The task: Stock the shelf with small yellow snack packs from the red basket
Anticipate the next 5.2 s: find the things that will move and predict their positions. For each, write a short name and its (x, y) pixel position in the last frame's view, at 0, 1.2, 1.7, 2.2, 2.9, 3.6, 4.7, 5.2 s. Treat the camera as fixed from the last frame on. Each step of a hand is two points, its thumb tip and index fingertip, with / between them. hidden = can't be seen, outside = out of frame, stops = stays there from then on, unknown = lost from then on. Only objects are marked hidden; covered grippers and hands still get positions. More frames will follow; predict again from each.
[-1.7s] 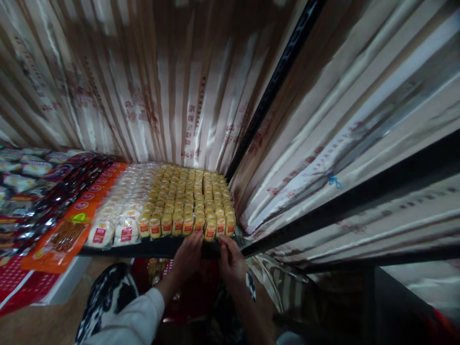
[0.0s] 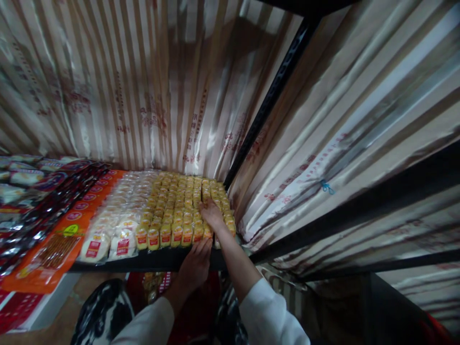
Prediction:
row of yellow snack packs: (217, 198) (217, 198) (217, 198) (217, 198) (217, 198) (225, 215) (218, 208) (215, 206)
left hand: (206, 258)/(213, 244) (209, 258)/(213, 243) (209, 258)/(214, 243) (209, 258)/(214, 243) (208, 260)/(213, 244) (219, 260)/(221, 247) (221, 256)/(225, 240) (218, 253)/(222, 239)

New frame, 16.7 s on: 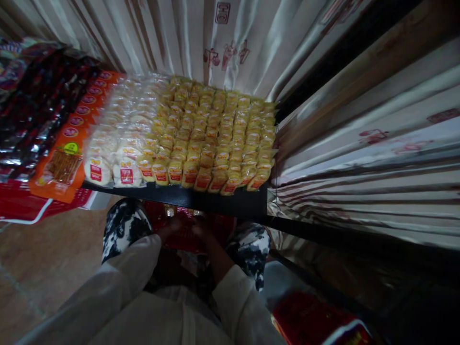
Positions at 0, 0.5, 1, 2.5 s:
small yellow snack pack: hidden hidden (181, 228) (297, 112)
small yellow snack pack: hidden (189, 224) (193, 232) (271, 144)

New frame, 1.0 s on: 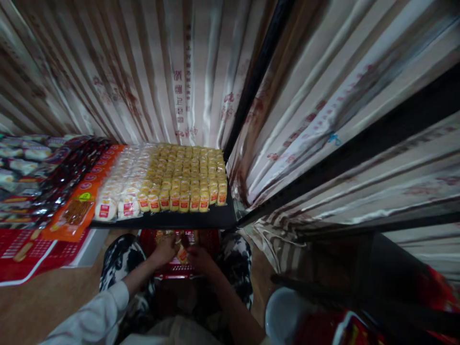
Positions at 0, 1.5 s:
small yellow snack pack: (172, 248) (230, 153)
small yellow snack pack: (183, 253) (221, 171)
left hand: (177, 245)/(181, 242) (233, 154)/(235, 149)
right hand: (189, 257)/(184, 258) (219, 171)/(225, 165)

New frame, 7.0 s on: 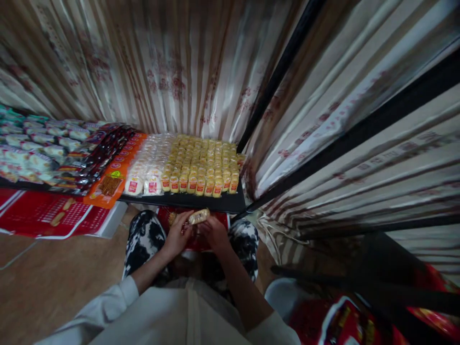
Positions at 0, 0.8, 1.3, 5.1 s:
small yellow snack pack: (199, 217) (206, 209) (213, 210) (241, 166)
left hand: (190, 226)/(194, 213) (202, 217)/(202, 214) (211, 206)/(208, 213) unknown
right hand: (206, 216)/(203, 217) (223, 213)/(218, 209) (224, 211)/(222, 207) (199, 224)/(199, 226)

